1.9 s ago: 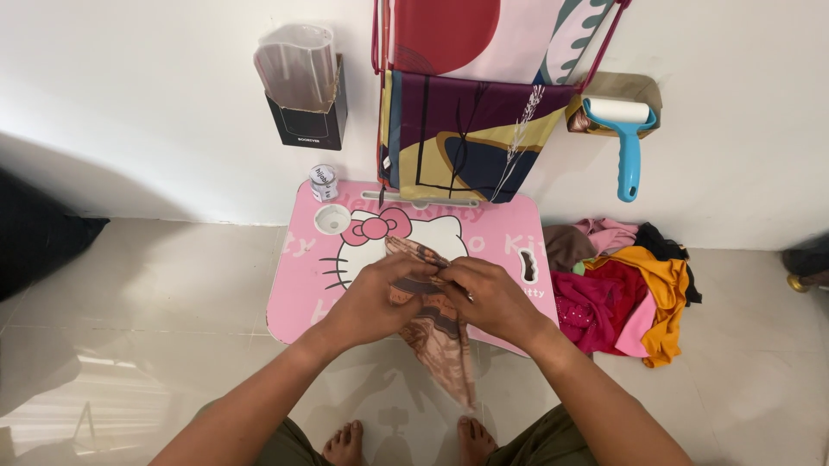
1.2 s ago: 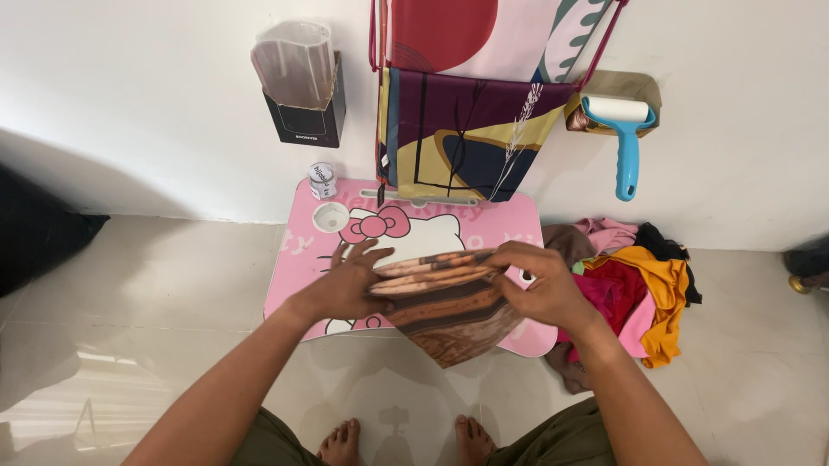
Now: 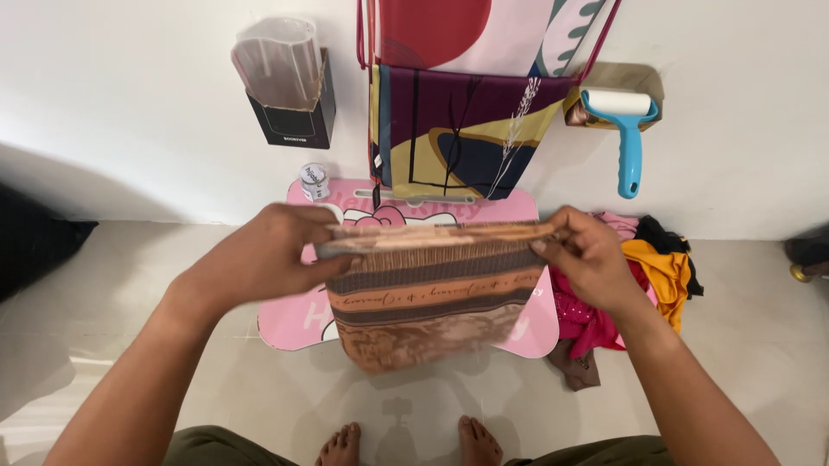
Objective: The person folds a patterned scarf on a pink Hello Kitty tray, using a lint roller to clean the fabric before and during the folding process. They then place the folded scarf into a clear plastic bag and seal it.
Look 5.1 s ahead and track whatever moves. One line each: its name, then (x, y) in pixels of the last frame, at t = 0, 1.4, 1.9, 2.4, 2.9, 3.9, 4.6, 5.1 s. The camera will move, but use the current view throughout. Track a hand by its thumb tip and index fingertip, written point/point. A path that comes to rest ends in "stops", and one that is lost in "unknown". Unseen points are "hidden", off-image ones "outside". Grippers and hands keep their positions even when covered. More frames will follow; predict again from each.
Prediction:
brown patterned scarf: (433, 293) (417, 254) (423, 260) (421, 258) (425, 263) (434, 263) (433, 252) (433, 262)
left hand: (348, 264)/(329, 269) (358, 298)/(362, 284) (352, 297)/(355, 288) (375, 339)/(373, 289) (402, 359)/(389, 305) (393, 384)/(400, 339) (394, 305)/(385, 262) (397, 318)/(382, 270)
right hand: (539, 247)/(541, 237) (461, 317)/(461, 309) (460, 331)/(462, 321) (446, 276)/(476, 254) (451, 253)/(468, 226) (466, 278)/(492, 254) (469, 270)/(498, 249) (627, 191)/(628, 189)

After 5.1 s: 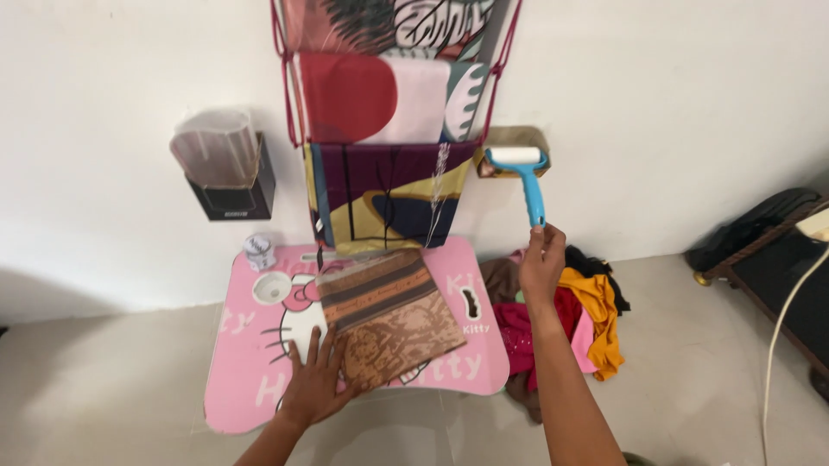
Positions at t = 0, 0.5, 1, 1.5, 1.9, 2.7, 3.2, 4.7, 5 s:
blue lint roller: (526, 175) (526, 165) (377, 376) (338, 288) (369, 341) (440, 348) (463, 317) (415, 273) (395, 354)
left hand: (362, 382)/(341, 335) (366, 388)/(340, 341) (365, 393)/(317, 334) (367, 394)/(323, 336) (366, 393)/(330, 336) (398, 425)/(377, 359) (451, 389)/(406, 340) (396, 405)/(386, 353) (340, 416)/(351, 370)
right hand: (538, 229)/(540, 227) (522, 199)/(538, 167) (389, 399)/(380, 374) (347, 302)/(345, 287) (382, 363)/(375, 344) (455, 379)/(452, 347) (468, 344)/(473, 322) (421, 291)/(419, 272) (406, 377)/(401, 354)

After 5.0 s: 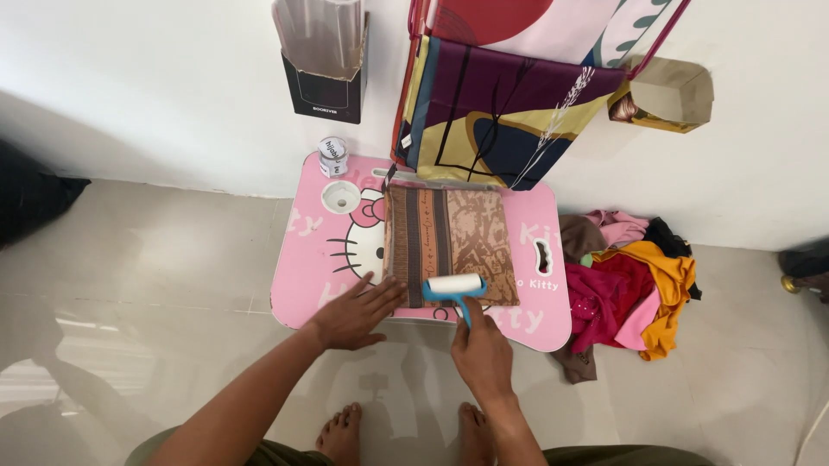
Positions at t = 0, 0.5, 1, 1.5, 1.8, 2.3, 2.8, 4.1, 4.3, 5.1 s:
brown patterned scarf: (449, 246) (449, 247) (451, 245) (452, 244) (449, 243) (447, 245) (442, 246) (443, 246) (445, 250) (433, 255)
blue lint roller: (457, 295) (440, 210) (406, 234) (423, 228) (451, 280) (448, 213) (474, 245) (492, 200) (510, 217) (666, 115)
left hand: (385, 337)/(404, 296) (381, 322)/(397, 302) (377, 319)/(395, 306) (374, 321)/(406, 302) (374, 319)/(404, 302) (373, 325)/(404, 304) (378, 324)/(401, 302) (376, 322)/(400, 300) (375, 319)/(396, 301) (370, 311)/(390, 286)
right hand: (465, 321)/(463, 297) (445, 228)/(445, 213) (410, 256)/(412, 239) (430, 255)/(427, 231) (459, 309)/(458, 284) (456, 234)/(454, 215) (482, 272)/(483, 248) (494, 228)/(502, 202) (515, 242)/(524, 220) (666, 146)/(686, 120)

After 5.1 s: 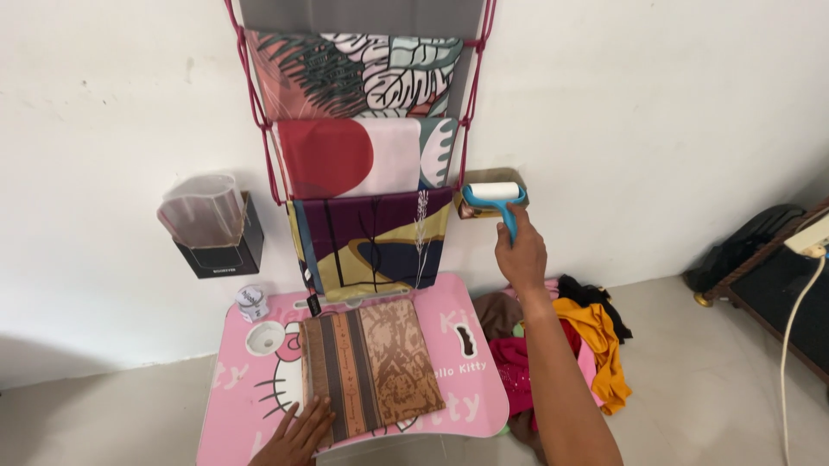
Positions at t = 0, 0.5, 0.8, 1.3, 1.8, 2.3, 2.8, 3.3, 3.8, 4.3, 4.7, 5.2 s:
brown patterned scarf: (369, 369) (377, 371) (372, 376) (381, 396) (378, 385) (385, 373) (385, 372) (385, 373) (383, 374) (385, 371) (385, 369) (387, 378)
left hand: (321, 449)/(332, 414) (322, 454)/(337, 418) (323, 453)/(338, 429) outside/(338, 463) (321, 424)/(327, 426) (322, 358)/(318, 378) (326, 373)/(318, 355) (325, 365)/(323, 343) (324, 364)/(323, 342) (356, 384)/(348, 352) (352, 377)/(337, 340) (394, 437)/(382, 397)
right hand: (503, 228)/(509, 207) (485, 295)/(506, 272) (432, 448)/(408, 387) (458, 432)/(434, 420) (454, 401)/(453, 410) (433, 352)/(435, 352) (431, 349)/(444, 349) (436, 356)/(445, 354) (426, 365)/(426, 341) (427, 364)/(432, 338) (426, 369)/(435, 339) (437, 395)/(451, 374)

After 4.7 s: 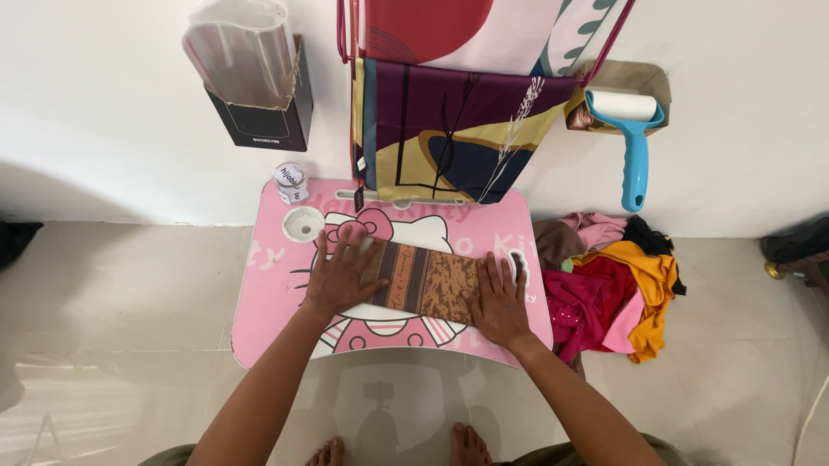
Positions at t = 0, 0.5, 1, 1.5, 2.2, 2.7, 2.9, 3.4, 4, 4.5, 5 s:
blue lint roller: (631, 133) (631, 133) (631, 133) (631, 133) (631, 133) (691, 129) (584, 245) (448, 270) (430, 303) (404, 229) (443, 350)
left hand: (388, 282)/(376, 241) (422, 350)/(415, 308) (423, 370)/(424, 321) (419, 368)/(429, 327) (411, 374)/(418, 335) (442, 391)/(451, 344) (447, 390)/(454, 343) (448, 403)/(455, 345) (445, 399)/(454, 348) (443, 406)/(455, 352) (431, 429)/(461, 422)
right hand: (465, 291)/(480, 261) (472, 317)/(489, 300) (472, 332)/(483, 303) (469, 340)/(472, 313) (629, 221)/(658, 219) (669, 182)/(708, 155) (589, 301)/(607, 270) (455, 307)/(461, 275) (438, 342)/(443, 308) (411, 259)/(412, 231) (454, 392)/(458, 355)

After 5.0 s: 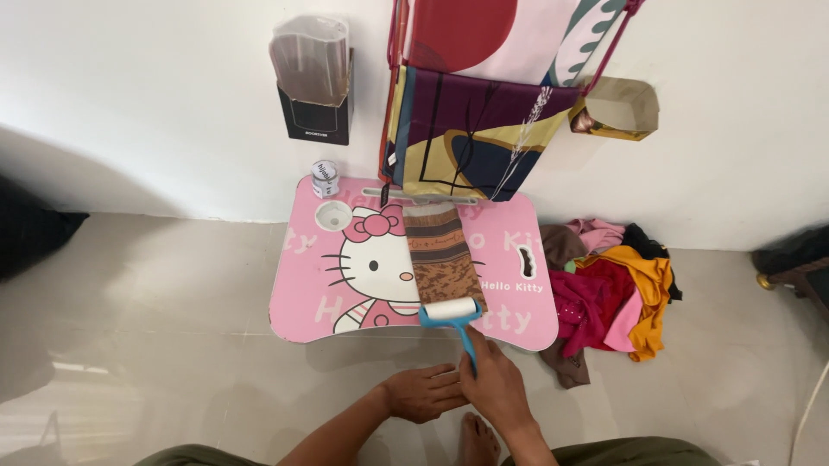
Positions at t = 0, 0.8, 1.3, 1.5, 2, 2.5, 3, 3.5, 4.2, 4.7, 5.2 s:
brown patterned scarf: (442, 260) (440, 259) (444, 256) (442, 261) (444, 262) (447, 272) (444, 278) (449, 269) (438, 267) stops
blue lint roller: (457, 324) (462, 214) (508, 234) (617, 226) (629, 121) (624, 133) stops
left hand: (444, 400)/(471, 392) (439, 351)/(455, 309) (444, 349)/(455, 307) (441, 354)/(453, 312) (440, 333)/(445, 295) (431, 329)/(445, 309) (430, 336)/(439, 317) (436, 330)/(438, 301) (455, 328)/(461, 318) (450, 329)/(455, 319) (440, 333)/(453, 311)
right hand: (467, 362)/(471, 329) (466, 238)/(471, 217) (508, 259)/(517, 242) (602, 257)/(619, 249) (618, 154)/(640, 132) (596, 192)/(632, 177) (449, 353)/(454, 301) (450, 337)/(454, 296) (483, 267)/(475, 239) (483, 266)/(487, 237) (483, 266)/(473, 239)

